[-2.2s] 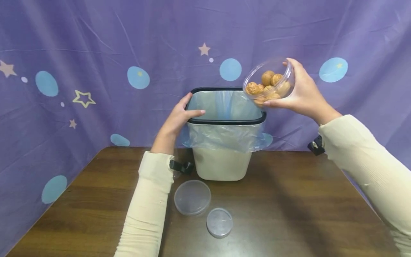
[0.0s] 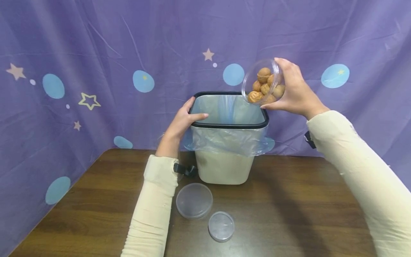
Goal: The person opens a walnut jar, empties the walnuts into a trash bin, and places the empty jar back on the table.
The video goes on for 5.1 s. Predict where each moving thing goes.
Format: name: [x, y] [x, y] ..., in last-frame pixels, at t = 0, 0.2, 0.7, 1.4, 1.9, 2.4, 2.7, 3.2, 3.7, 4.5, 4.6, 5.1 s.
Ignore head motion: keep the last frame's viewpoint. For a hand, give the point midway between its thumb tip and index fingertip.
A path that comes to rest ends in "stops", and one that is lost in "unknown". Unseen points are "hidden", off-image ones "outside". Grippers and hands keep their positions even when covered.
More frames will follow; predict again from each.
clear plastic jar: [264, 84] [260, 85] [255, 87] [250, 84] [248, 89] [248, 91] [246, 94] [245, 95] [248, 92] [246, 92] [245, 92] [245, 95]
bunch of walnuts: [265, 86] [261, 87] [254, 94] [249, 92] [247, 98] [249, 100] [246, 102] [245, 103] [245, 101] [244, 100] [243, 100] [243, 103]
right hand: [264, 85] [260, 86] [254, 89] [251, 85] [247, 91] [247, 93] [245, 95] [244, 95] [246, 94] [246, 94] [245, 94] [243, 97]

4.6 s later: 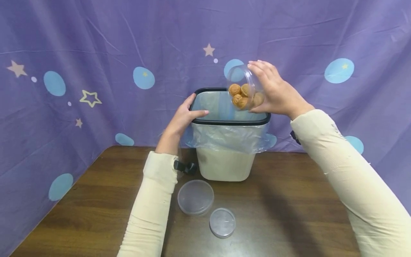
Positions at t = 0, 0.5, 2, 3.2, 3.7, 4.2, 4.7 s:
bunch of walnuts: [244, 96] [244, 100] [246, 100] [244, 100] [244, 101] [244, 101] [244, 106]

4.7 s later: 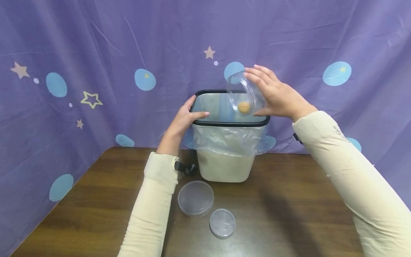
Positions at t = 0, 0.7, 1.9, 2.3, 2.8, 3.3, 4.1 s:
clear plastic jar: [245, 93] [248, 90] [245, 92] [249, 86] [252, 85] [250, 88] [262, 83]
bunch of walnuts: [244, 108] [247, 104] [244, 107] [250, 99] hidden hidden hidden
right hand: [245, 96] [248, 94] [247, 95] [250, 92] [254, 91] [252, 93] [266, 89]

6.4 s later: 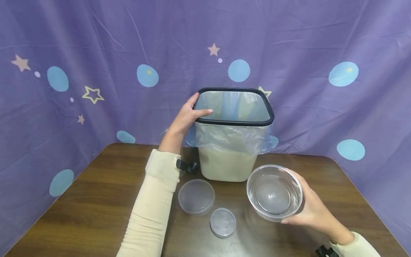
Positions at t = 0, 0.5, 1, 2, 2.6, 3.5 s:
clear plastic jar: [274, 193] [265, 200] [264, 200] [267, 205] [270, 208] hidden
right hand: [279, 197] [269, 200] [268, 199] [271, 201] [274, 206] unknown

